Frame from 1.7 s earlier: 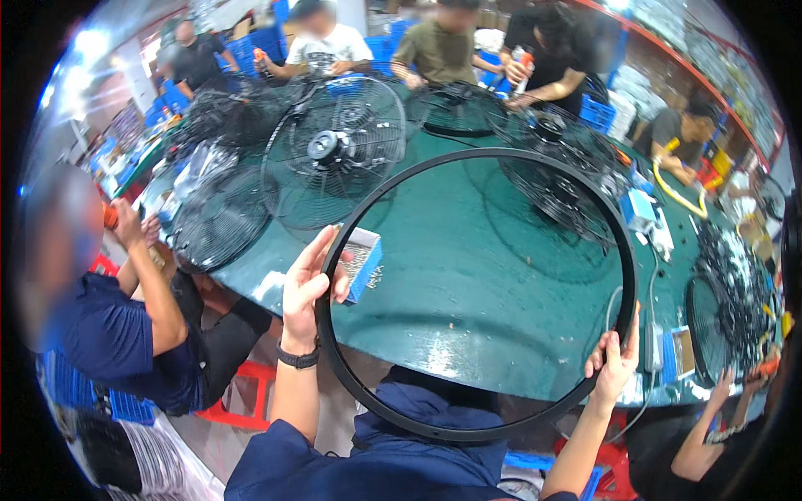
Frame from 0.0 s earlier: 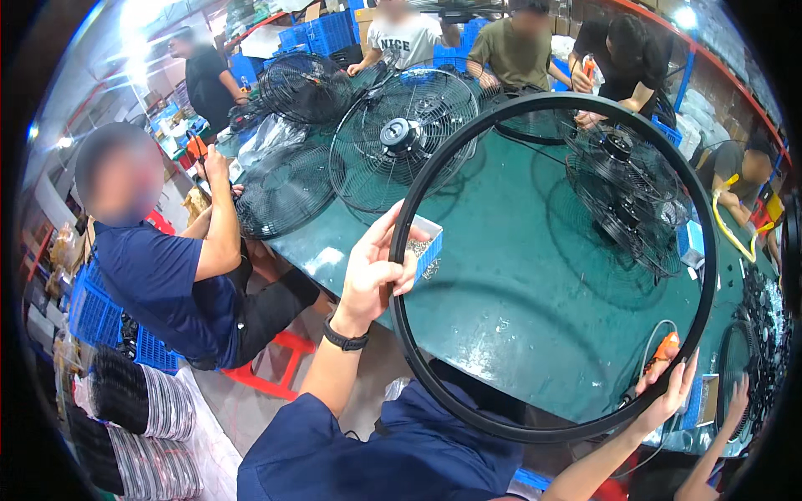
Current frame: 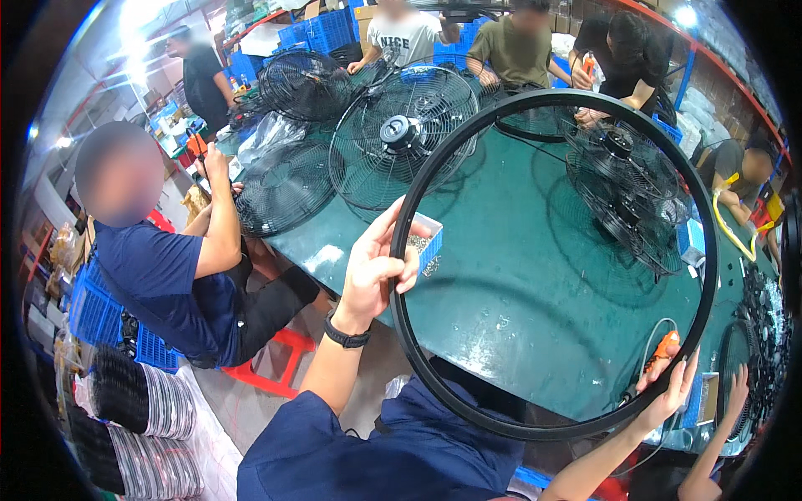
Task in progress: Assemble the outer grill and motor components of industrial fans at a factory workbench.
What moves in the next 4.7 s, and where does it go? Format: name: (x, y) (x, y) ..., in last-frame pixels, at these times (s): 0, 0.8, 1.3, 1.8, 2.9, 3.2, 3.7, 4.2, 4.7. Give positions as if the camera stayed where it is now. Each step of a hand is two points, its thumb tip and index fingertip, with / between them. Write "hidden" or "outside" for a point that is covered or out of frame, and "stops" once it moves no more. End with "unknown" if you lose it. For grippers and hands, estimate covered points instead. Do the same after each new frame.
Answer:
black fan rim ring: (554, 264) (586, 280) (609, 286) (637, 282) (563, 220) (618, 161) (593, 229) (581, 248) (589, 230)
left hand: (401, 266)/(406, 200) (399, 238)/(411, 203) (433, 242)/(441, 211) (570, 406)/(599, 273) (375, 210)/(361, 159) (366, 150)/(399, 122) (397, 179)/(413, 143) (386, 196)/(410, 166) (405, 200)/(422, 171)
right hand: (684, 364)/(695, 339) (702, 369)/(696, 343) (708, 381)/(711, 354) (677, 344)/(706, 300) (704, 341)/(692, 300) (731, 316)/(734, 288) (751, 342)/(756, 289) (750, 350)/(750, 296) (734, 337)/(729, 289)

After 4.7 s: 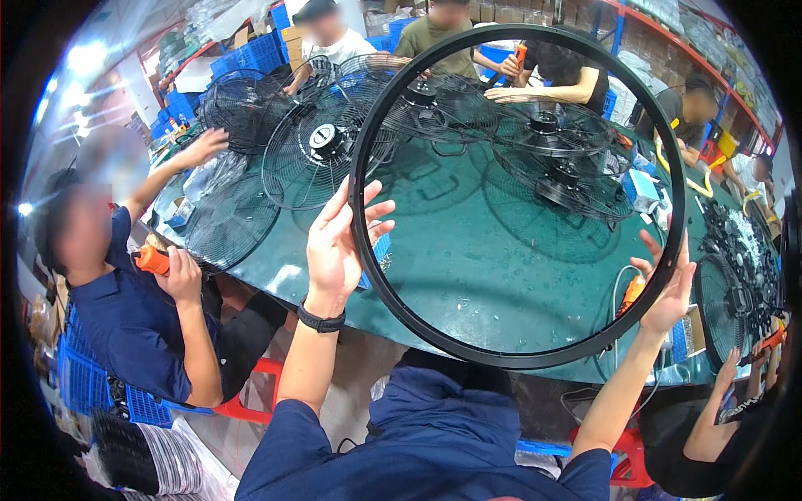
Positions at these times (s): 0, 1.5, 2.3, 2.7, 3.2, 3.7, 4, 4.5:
black fan rim ring: (518, 197) (517, 213) (431, 199) (417, 234) (506, 304) (509, 300) stops
wire fan grill with motor housing and handle: (429, 106) (429, 106) (429, 106) (429, 106) (429, 106) (429, 106) (421, 85) (463, 42)
left hand: (344, 206)/(355, 176) (363, 221)/(368, 187) (421, 323)/(405, 222) (288, 295)/(260, 232) (413, 286)/(408, 267) (412, 303)/(400, 278) stops
right hand: (696, 264)/(680, 222) (691, 275)/(673, 237) (500, 321)/(517, 248) (582, 303)/(591, 277) (599, 317)/(610, 305) (505, 188)/(512, 151) (454, 129)/(460, 124) (549, 16)/outside

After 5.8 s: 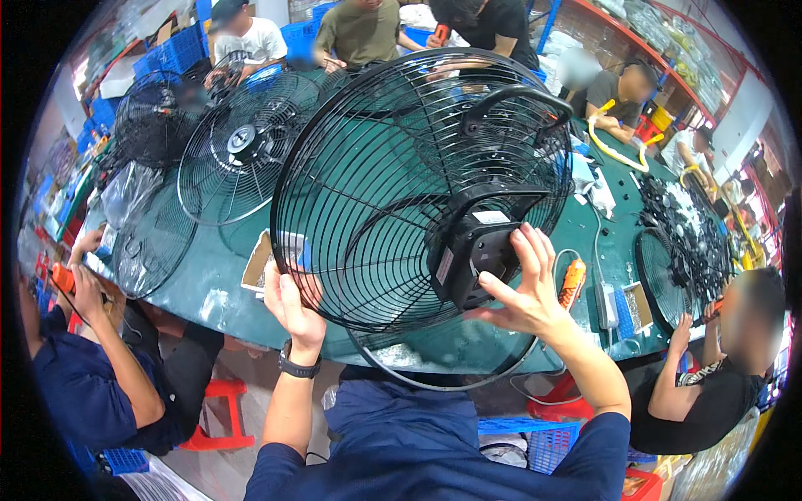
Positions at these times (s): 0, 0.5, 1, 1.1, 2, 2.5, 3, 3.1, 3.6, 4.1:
black fan rim ring: (441, 294) (441, 294) (437, 292) (430, 295) (430, 313) (431, 313) (431, 313) (431, 313) (434, 308) (429, 313)
wire fan grill with motor housing and handle: (421, 194) (442, 273) (461, 333) (449, 336) (431, 307) (431, 307) (431, 307) (428, 306) (428, 302) (433, 308)
wire fan grill with black motor: (495, 166) (495, 166) (495, 166) (495, 166) (495, 166) (517, 167) stops
left hand: (282, 273)/(294, 265) (309, 321)/(331, 315) (350, 353)/(336, 317) (343, 356)/(328, 318) (352, 394)/(319, 315) unknown
right hand: (481, 306)/(482, 275) (521, 356)/(501, 287) (518, 359)/(502, 292) (506, 357)/(488, 292) (502, 207)/(527, 183) (565, 209)/(575, 197) (465, 331)/(455, 259) (452, 331)/(440, 265) (454, 315)/(439, 262) (518, 274)/(526, 255)

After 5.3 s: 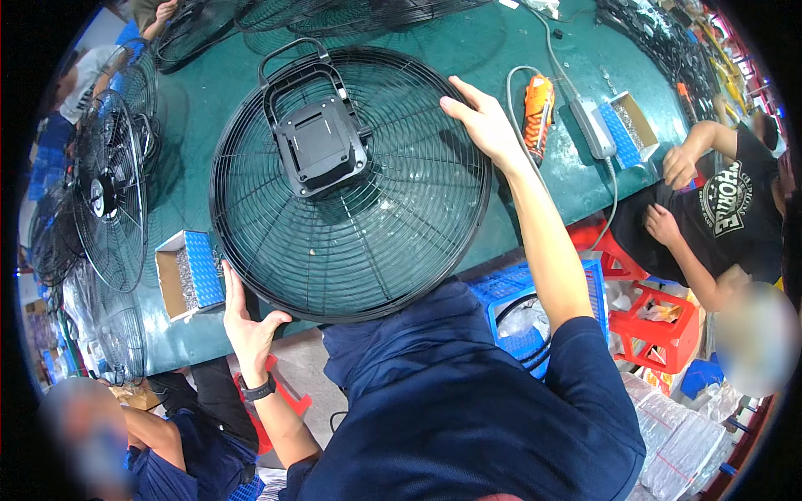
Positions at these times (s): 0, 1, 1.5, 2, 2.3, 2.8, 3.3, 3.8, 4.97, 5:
black fan rim ring: (351, 185) (355, 180) (354, 173) (355, 169) (355, 170) (352, 172) (349, 175) stops
orange electric screwdriver: (536, 119) (536, 119) (536, 119) (536, 119) (536, 119) (538, 111) (543, 133) (544, 126) (607, 174) (608, 172)
gray power adapter: (593, 128) (593, 128) (593, 128) (593, 128) (593, 128) (593, 128) (584, 108) (592, 124) stops
right hand: (444, 101)/(454, 79) (449, 100)/(458, 78) (450, 102)/(458, 80) (451, 99)/(458, 80) (451, 100)/(458, 81) (515, 116)/(535, 101) (586, 126)/(599, 110) (534, 136)/(550, 104) (588, 176)/(603, 148) (588, 174)/(602, 148)

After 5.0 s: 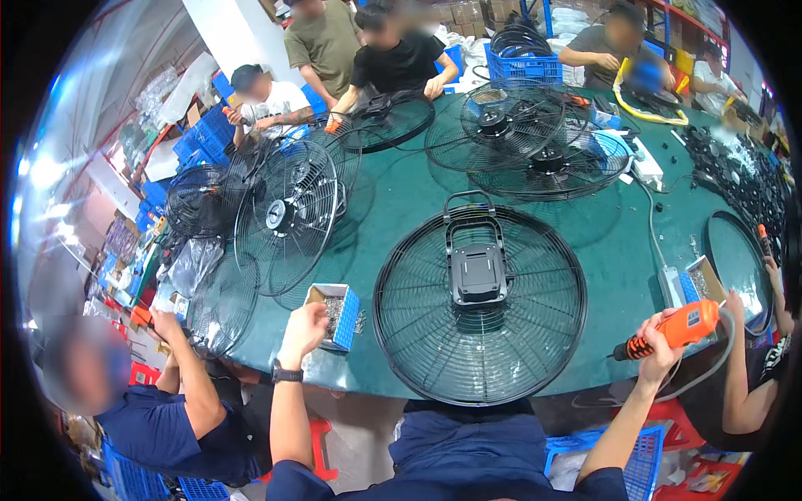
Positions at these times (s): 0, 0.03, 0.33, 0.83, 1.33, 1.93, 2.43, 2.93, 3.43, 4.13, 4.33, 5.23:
orange electric screwdriver: (670, 331) (671, 329) (667, 325) (671, 333) (674, 339) (661, 425) (576, 448) (569, 456) (567, 456) (552, 442) (542, 428) (588, 354)
small handful of screws: hidden hidden (328, 313) (321, 315) (317, 322) (454, 428) (468, 432) (475, 432) (482, 428) (484, 425) (483, 425) hidden
left hand: (326, 321)/(323, 307) (329, 322)/(326, 309) (342, 327)/(337, 322) (326, 315)/(328, 309) (314, 311)/(324, 310) (450, 421)/(460, 417) (468, 415)/(484, 424) (474, 418)/(489, 420) (483, 410)/(498, 415) (483, 410)/(493, 416) (480, 411)/(491, 417) (435, 415)/(454, 409)
right hand: (651, 330)/(666, 307) (651, 329)/(666, 307) (648, 324)/(663, 302) (652, 327)/(668, 307) (652, 333)/(671, 314) (624, 432)/(658, 385) (537, 468)/(576, 418) (524, 474)/(562, 430) (509, 463)/(545, 420) (493, 448)/(521, 399) (482, 436)/(504, 386) (561, 364)/(566, 326)

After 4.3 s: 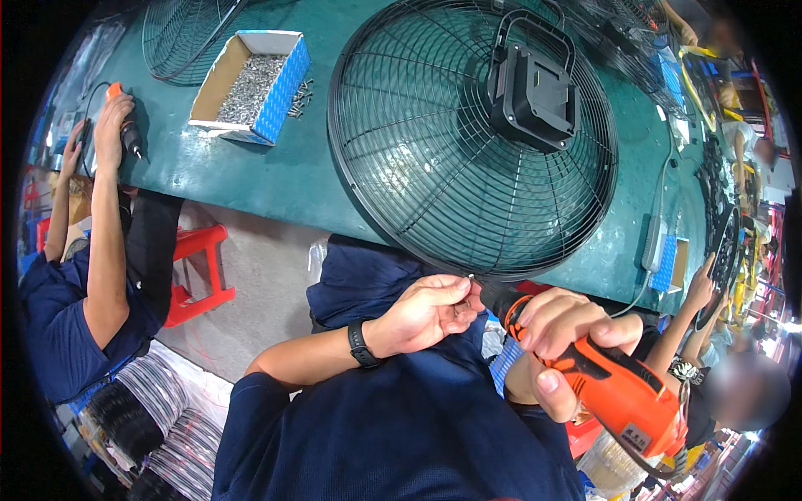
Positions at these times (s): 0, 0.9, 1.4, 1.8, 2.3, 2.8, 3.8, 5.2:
black fan rim ring: (472, 140) (472, 140) (481, 133) (484, 147) (477, 138) (486, 152) (499, 130) (525, 142)
wire fan grill with motor housing and handle: (481, 132) (481, 132) (488, 125) (491, 142) (483, 132) (493, 147) (506, 122) (532, 133)
orange electric screwdriver: (591, 369) (632, 284) (616, 232) (586, 281) (561, 313) (575, 298) (581, 281) (627, 383)
small handful of screws: (464, 301) hidden hidden hidden hidden hidden hidden (486, 298)
left hand: (462, 279)/(477, 293) (403, 274)/(427, 268) (347, 208)/(352, 196) (331, 156)/(328, 155) (317, 100)/(313, 91) (332, 129)/(329, 111) (370, 105)/(366, 87) (482, 288)/(493, 295)
right hand: (535, 373)/(613, 328) (626, 294)/(637, 246) (623, 228)/(614, 196) (585, 285)/(586, 241) (554, 319)/(562, 268) (568, 310)/(579, 259) (570, 281)/(574, 262) (614, 398)/(656, 363)

